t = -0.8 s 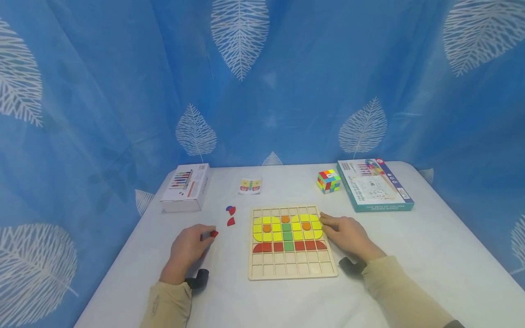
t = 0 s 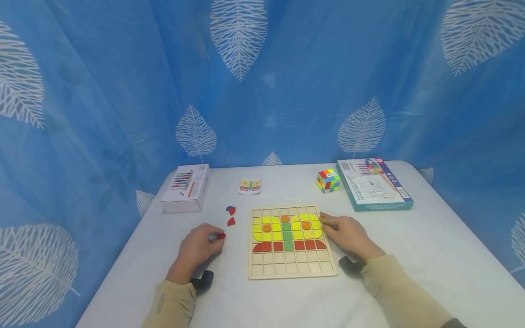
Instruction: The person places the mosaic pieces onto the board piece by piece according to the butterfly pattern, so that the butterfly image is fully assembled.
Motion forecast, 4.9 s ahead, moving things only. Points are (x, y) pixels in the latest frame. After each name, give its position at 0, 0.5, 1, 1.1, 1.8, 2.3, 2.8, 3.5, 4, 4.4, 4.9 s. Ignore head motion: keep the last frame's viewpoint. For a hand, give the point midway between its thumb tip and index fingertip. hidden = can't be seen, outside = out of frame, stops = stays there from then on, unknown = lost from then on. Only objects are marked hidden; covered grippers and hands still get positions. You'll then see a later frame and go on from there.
red quarter-circle mosaic piece: (221, 236) (252, 259) (259, 259) stops
red quarter-circle mosaic piece: (232, 210) (232, 210) (232, 210) (232, 210) (232, 210) (232, 210) (232, 210) (233, 212) (237, 222) stops
orange round mosaic piece: (195, 247) (195, 247) (195, 247) (195, 247) (195, 247) (195, 247) hidden hidden hidden (192, 246) (212, 242)
left hand: (225, 241) (254, 262) (261, 263) (261, 263) (265, 257) (247, 238) (213, 229) (241, 228) (230, 228) (195, 246) (213, 244)

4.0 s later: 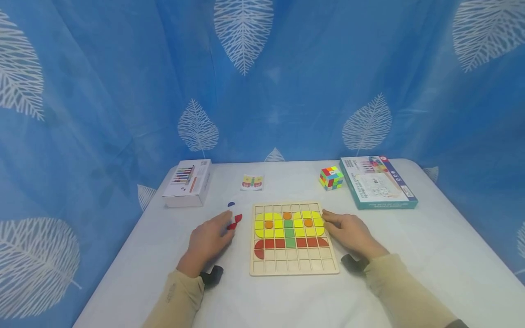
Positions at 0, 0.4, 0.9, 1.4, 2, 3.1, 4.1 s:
orange round mosaic piece: hidden (193, 241) (214, 238) (260, 246) (272, 255) stops
left hand: (232, 225) (196, 241) (215, 240) (262, 249) (275, 258) (236, 234) (240, 238)

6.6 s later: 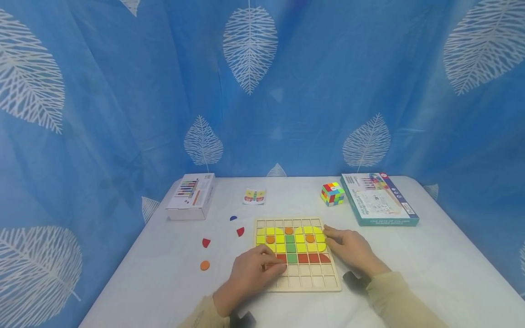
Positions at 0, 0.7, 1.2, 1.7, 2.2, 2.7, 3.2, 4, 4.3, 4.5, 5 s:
blue semicircle mosaic piece: (233, 218) hidden hidden hidden (236, 247) (242, 248) (283, 264) (291, 265) stops
left hand: (283, 263) (238, 227) (235, 235) (232, 242) (236, 250) (244, 252) (284, 267) (300, 275) (299, 270) stops

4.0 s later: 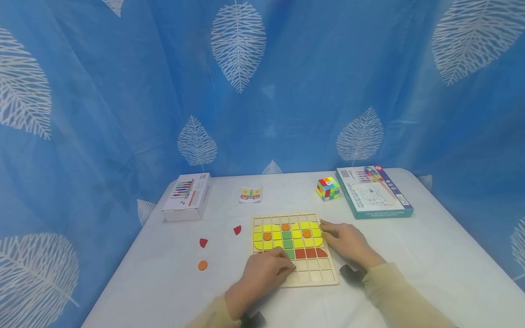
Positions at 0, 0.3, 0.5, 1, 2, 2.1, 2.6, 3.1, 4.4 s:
red quarter-circle mosaic piece: (203, 242) (203, 242) (203, 242) (203, 242) (209, 241) (217, 241) (224, 243) (231, 247) (253, 245)
left hand: (296, 271) (295, 266) (294, 264) (293, 264) (209, 245) (216, 246) (227, 247) (236, 251) (258, 250)

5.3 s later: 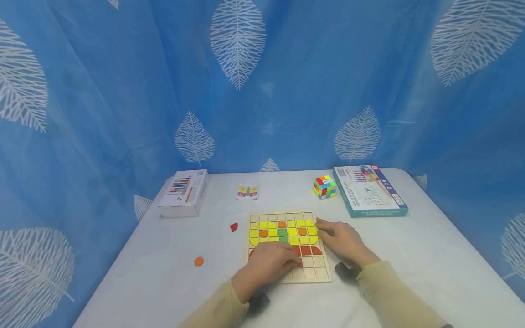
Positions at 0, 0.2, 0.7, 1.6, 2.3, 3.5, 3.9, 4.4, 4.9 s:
orange round mosaic piece: (199, 261) (199, 261) (199, 261) (216, 258) (228, 256) (311, 264) stops
left hand: (301, 268) (300, 265) (285, 257) (218, 261) (232, 261) (313, 268) (313, 268) (273, 237) (235, 233)

